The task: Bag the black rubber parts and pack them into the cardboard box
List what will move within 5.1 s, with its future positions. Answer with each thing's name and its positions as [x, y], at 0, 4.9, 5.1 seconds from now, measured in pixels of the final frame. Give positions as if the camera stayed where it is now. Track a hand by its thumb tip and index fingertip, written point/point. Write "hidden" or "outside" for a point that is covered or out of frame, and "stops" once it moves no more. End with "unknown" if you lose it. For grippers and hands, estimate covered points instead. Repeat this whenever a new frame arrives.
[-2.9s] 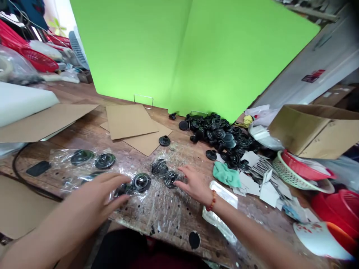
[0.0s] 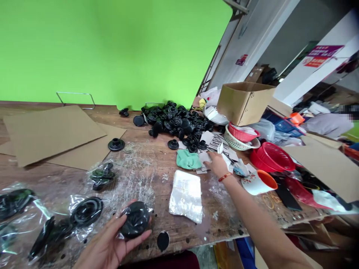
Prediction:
bagged black rubber disc: [50, 235] hidden [63, 243]
right hand: [208, 160]/[208, 153] [212, 164]/[210, 156] [218, 159]/[219, 161]

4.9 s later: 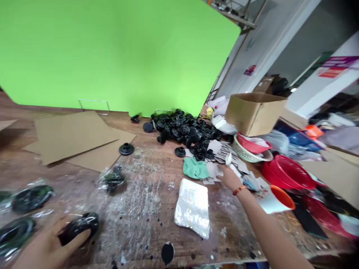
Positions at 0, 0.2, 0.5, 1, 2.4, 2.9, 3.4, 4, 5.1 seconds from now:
bagged black rubber disc: hidden [68, 244] [96, 235] outside hidden hidden hidden hidden hidden
bagged black rubber disc: [114, 177] [114, 177] [114, 177] [114, 177] [114, 177] [114, 177] [114, 177] [135, 203] [119, 216]
bagged black rubber disc: [113, 185] [113, 185] [113, 185] [113, 185] [113, 185] [113, 185] [113, 185] [132, 213] [157, 210]
small grey card: hidden [229, 172] [156, 202] outside hidden hidden hidden hidden hidden
right hand: [220, 174]/[218, 165] [226, 169]/[227, 172] [165, 195]/[163, 198] [41, 235]/[34, 238] outside [116, 263]/[107, 267] [195, 169]/[193, 172] [134, 198]/[134, 191] [214, 172]/[209, 165]

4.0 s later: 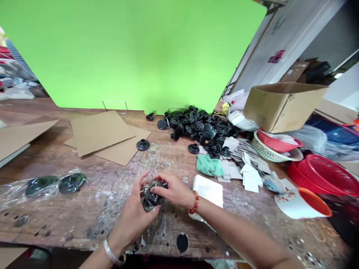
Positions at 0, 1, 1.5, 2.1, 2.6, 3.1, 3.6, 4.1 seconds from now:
bagged black rubber disc: [153, 194] [139, 203] [132, 209] [124, 221] [69, 260] hidden hidden hidden
bagged black rubber disc: [150, 202] [173, 203] [173, 203] [172, 203] [82, 251] hidden outside hidden
small grey card: hidden [226, 167] [221, 163] [115, 224] [71, 259] hidden hidden hidden
right hand: [152, 189]/[152, 182] [230, 170]/[225, 162] [226, 166]/[226, 167] [172, 204]/[167, 200] [92, 253]/[76, 254] unknown

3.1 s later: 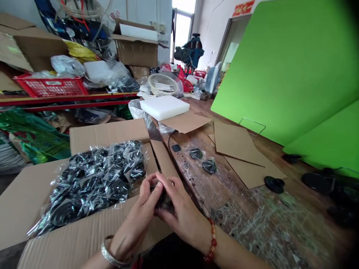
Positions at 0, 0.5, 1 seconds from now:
bagged black rubber disc: [160, 194] [136, 183] [133, 183]
bagged black rubber disc: [164, 198] [141, 184] [136, 185]
left hand: [162, 180]/[162, 176] [134, 187]/[139, 179] [122, 186]/[127, 170]
right hand: [158, 211]/[158, 177] [138, 194]/[140, 172] [130, 199]/[141, 168]

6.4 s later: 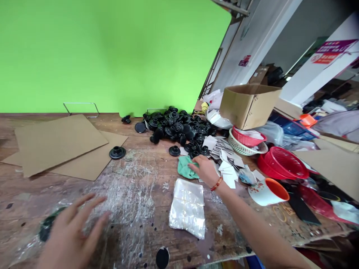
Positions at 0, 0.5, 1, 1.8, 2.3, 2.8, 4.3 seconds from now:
clear plastic bag: hidden hidden hidden [108, 258] [108, 255] [118, 239] [115, 230]
right hand: [190, 163]/[191, 162] [207, 178]/[204, 181] [203, 189]/[198, 190] [118, 232]/[111, 225] [112, 220]/[115, 221] [126, 196]/[133, 206] [102, 190]/[120, 200]

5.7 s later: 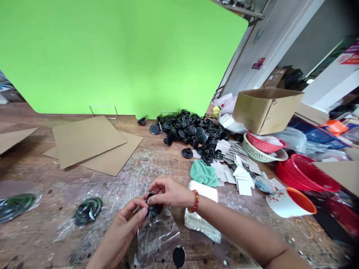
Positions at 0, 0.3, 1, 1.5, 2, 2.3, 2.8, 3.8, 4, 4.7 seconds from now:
black rubber disc: [154, 204] [148, 211] [149, 220] [124, 201] [104, 186] stops
clear plastic bag: [157, 228] [151, 225] [148, 240] [122, 206] [106, 184] stops
green cloth: [203, 173] [203, 173] [203, 173] [203, 173] [199, 163] [183, 160] [158, 208] [168, 155] [167, 153] [163, 213]
black rubber disc: [187, 153] [187, 153] [187, 153] [187, 153] [187, 153] [178, 167] [149, 211] [130, 196] [131, 197] [126, 196]
left hand: [148, 206]/[146, 210] [144, 202]/[143, 203] [141, 215]/[140, 222] unknown
right hand: [146, 203]/[146, 194] [152, 208]/[156, 207] [156, 215]/[156, 208] [224, 181]/[220, 181] [202, 154]/[199, 154] [182, 152]/[181, 151] [156, 191]/[147, 187] [164, 148]/[168, 144] [165, 143]/[167, 134] [146, 197]/[143, 193]

